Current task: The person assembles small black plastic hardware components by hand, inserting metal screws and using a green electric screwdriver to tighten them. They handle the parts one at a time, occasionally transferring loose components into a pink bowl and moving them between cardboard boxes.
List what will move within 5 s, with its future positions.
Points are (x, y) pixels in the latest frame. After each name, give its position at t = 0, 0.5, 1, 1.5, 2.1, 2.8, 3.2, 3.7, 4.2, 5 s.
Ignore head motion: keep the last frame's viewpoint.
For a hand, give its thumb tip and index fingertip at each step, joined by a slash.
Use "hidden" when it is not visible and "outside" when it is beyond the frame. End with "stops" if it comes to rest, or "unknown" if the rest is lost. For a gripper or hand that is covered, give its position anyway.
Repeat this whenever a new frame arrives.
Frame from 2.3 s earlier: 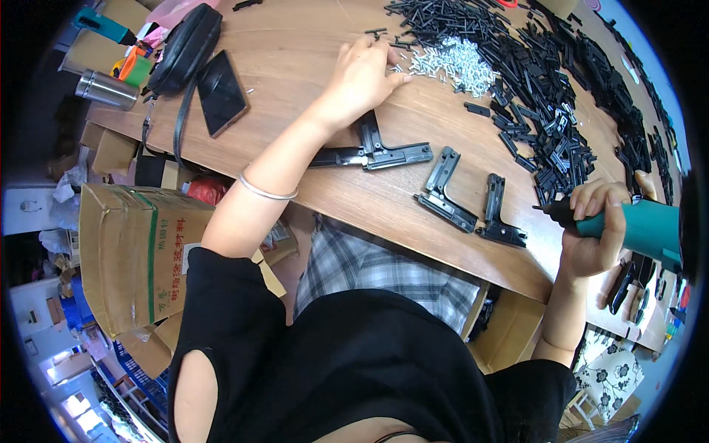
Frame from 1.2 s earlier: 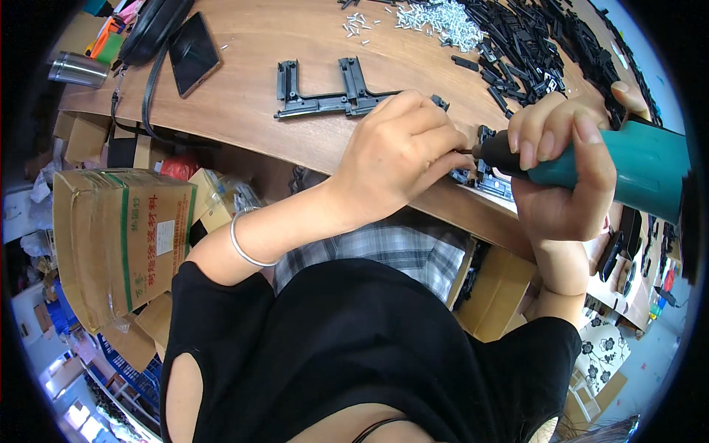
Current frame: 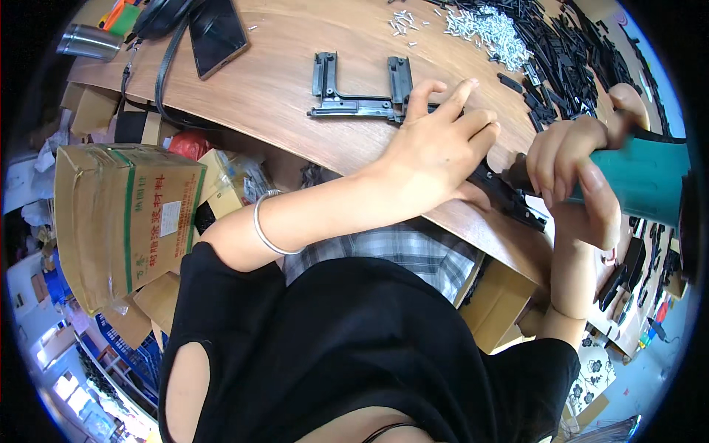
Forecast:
green electric screwdriver: (620, 179) (626, 175) (596, 93) (556, 76) (542, 58) (596, 89) (509, 31) (351, 2) outside (504, 1)
black L-shaped plastic assembly: (338, 100) (338, 100) (338, 100) (338, 100) (338, 100) (338, 100) (341, 99) (344, 98) (346, 97) (357, 93)
black L-shaped plastic assembly: (401, 91) (401, 91) (401, 91) (422, 111) (427, 115) stops
left hand: (480, 206)/(494, 129) (427, 18)/(417, 5) (444, 109)/(439, 90) (431, 139)/(423, 49) (430, 135)/(424, 70) (440, 65)/(429, 49) (396, 97)/(384, 81) (368, 106)/(345, 79) (379, 124)/(355, 38) (373, 114)/(365, 60)
right hand: (593, 178)/(605, 64) (635, 142)/(648, 88) (607, 51)/(563, 35) (495, 46)/outside (510, 45)/outside (613, 51)/(594, 31) outside (355, 18)/outside (357, 15)/outside (418, 20)/(413, 55)

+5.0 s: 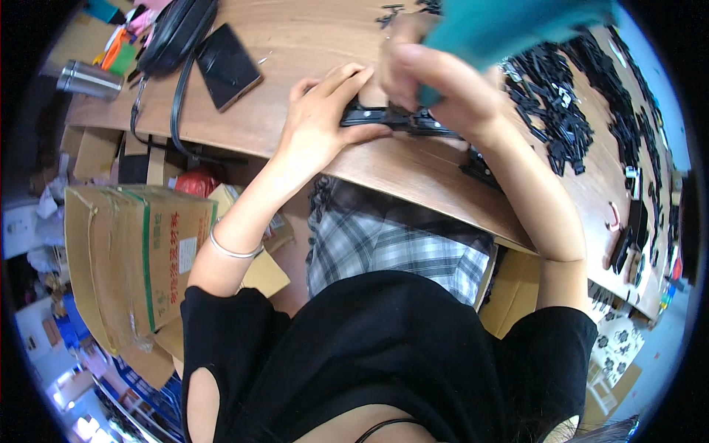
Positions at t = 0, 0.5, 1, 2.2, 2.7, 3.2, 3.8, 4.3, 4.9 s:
green electric screwdriver: (487, 33) (652, 174) (657, 188) stops
black L-shaped plastic assembly: (368, 115) (425, 114) (467, 183) hidden hidden hidden hidden hidden hidden
black L-shaped plastic assembly: (430, 125) (429, 126) (458, 187) hidden hidden hidden hidden hidden hidden
black L-shaped plastic assembly: (479, 168) (479, 168) (463, 197) hidden hidden hidden hidden hidden hidden
black L-shaped plastic assembly: hidden outside outside outside outside outside outside outside (558, 84)
left hand: (383, 133)/(369, 85) (428, 140)/(416, 101) (459, 200)/(481, 167) (595, 414)/(561, 430) (598, 390)/(582, 392) (588, 433)/(588, 420) (511, 43)/(505, 17) outside (550, 84)/(543, 63)
right hand: (423, 51)/(419, 79) (622, 157)/(653, 179) (512, 213)/(527, 182) (515, 298)/(523, 284) (496, 268)/(476, 260) (498, 221)/(488, 207) (532, 154)/(528, 144) (526, 151)/(526, 139) (554, 127)/(552, 98)

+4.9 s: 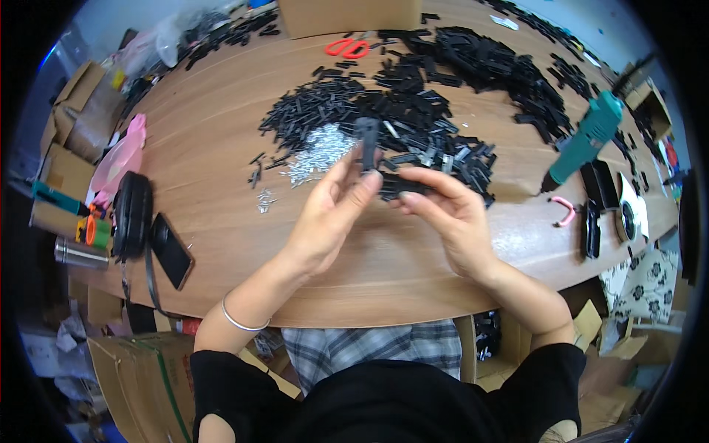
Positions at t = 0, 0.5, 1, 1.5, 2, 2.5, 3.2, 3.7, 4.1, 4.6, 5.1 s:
black L-shaped plastic assembly: (377, 168) (361, 198) (364, 206) (375, 212) (383, 217) (381, 212) (390, 230) (392, 224) (381, 224) (308, 181) (289, 154)
small black plastic insert: hidden hidden (486, 138) (434, 174) (425, 180) (428, 178) (412, 223) hidden hidden hidden hidden
left hand: (370, 174)/(373, 144) (359, 193)/(361, 173) (366, 199)/(371, 191) (381, 209)/(385, 195) (389, 216)/(392, 203) (388, 210)/(389, 196) (416, 251)/(392, 219) (416, 246)/(394, 204) (406, 234)/(395, 187) (325, 162)/(330, 148) (268, 145)/(293, 129)
right hand: (405, 205)/(395, 174) (508, 135)/(501, 128) (495, 146)/(499, 142) (442, 181)/(438, 157) (437, 182)/(428, 170) (441, 184)/(440, 174) (418, 234)/(414, 228) (413, 232)/(414, 214) (411, 228)/(400, 207) (361, 150)/(354, 142) (390, 140)/(386, 135)

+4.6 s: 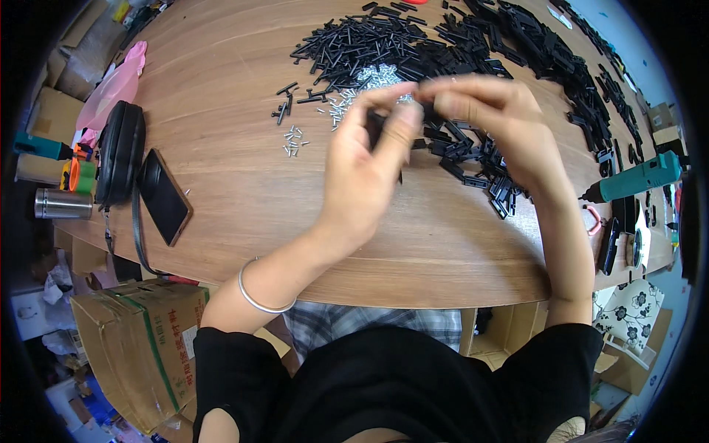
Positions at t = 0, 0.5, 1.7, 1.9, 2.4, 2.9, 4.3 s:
black L-shaped plastic assembly: (388, 127) (358, 87) (383, 67) (394, 66) (399, 83) (413, 118) (412, 220)
left hand: (409, 107)/(411, 92) (324, 69)/(361, 58) (359, 79)/(389, 63) (369, 82)/(391, 56) (370, 107)/(377, 57) (384, 129)/(404, 78) (415, 242)/(398, 200)
right hand: (445, 104)/(434, 93) (454, 100)/(449, 93) (416, 116)/(410, 97) (414, 112)/(413, 99) (420, 84)/(390, 94) (413, 109)/(402, 114) (509, 104)/(501, 96)

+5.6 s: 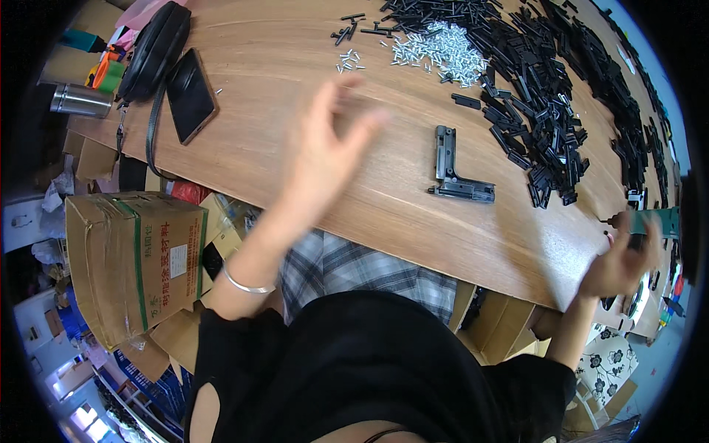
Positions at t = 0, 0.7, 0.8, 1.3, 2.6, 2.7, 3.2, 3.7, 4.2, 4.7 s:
green electric screwdriver: (648, 223) (616, 205) (600, 189) (578, 211) (650, 186) (658, 213) stops
black L-shaped plastic assembly: (454, 177) (454, 177) (454, 177) (454, 177) (466, 182) (476, 184) (532, 300) hidden hidden hidden
left hand: (394, 125)/(367, 82) (449, 165)/(442, 154) (452, 184)/(449, 172) (458, 200)/(459, 167) (475, 199)/(465, 125) (475, 197)/(483, 137) (517, 323)/(568, 339) (397, 277)/(402, 245) (291, 289)/(269, 270) (273, 374)/(254, 374)
right hand: (620, 213)/(637, 207) (631, 181)/(625, 126) (619, 158)/(614, 70) (601, 177)/(587, 124) (620, 165)/(623, 150) (628, 175)/(635, 167) (493, 265)/(513, 219) (459, 307)/(454, 278) (291, 329)/(254, 307) (108, 104)/(112, 97)

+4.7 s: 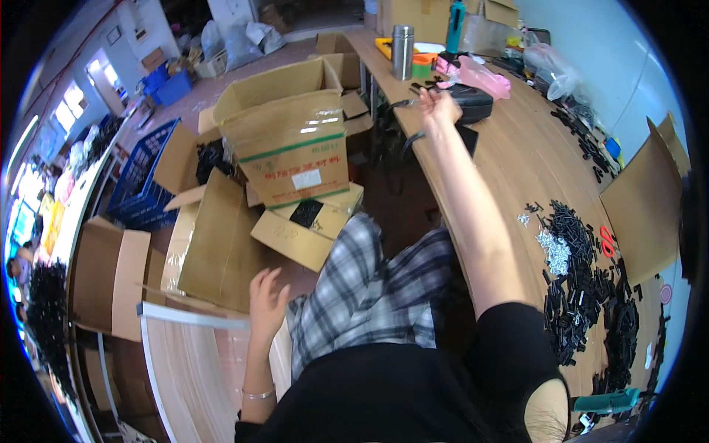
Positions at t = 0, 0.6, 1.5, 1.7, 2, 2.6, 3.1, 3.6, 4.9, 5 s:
pink plastic bowl: (483, 78) (504, 84) (191, 153) (175, 192) (195, 233) (220, 249) (215, 240) (201, 238) (208, 180) (194, 190)
plain cardboard box with taped flap: (211, 249) (211, 249) (212, 257) (214, 254) (227, 270) stops
left hand: (289, 289)/(279, 272) (269, 296)/(263, 280) (195, 239)/(194, 239) (221, 248)/(228, 252) (235, 272)/(238, 279) (229, 305)/(236, 321) (231, 289)/(238, 308) (248, 304)/(247, 309) (200, 184)/(195, 181) (198, 187)/(191, 182)
right hand: (440, 92)/(441, 91) (500, 99)/(500, 101) (209, 120)/(210, 122) (180, 176)/(173, 173) (200, 224)/(188, 236) (232, 236)/(217, 255) (227, 230)/(207, 239) (212, 217)/(196, 233) (239, 155)/(249, 150) (245, 144)/(253, 136)

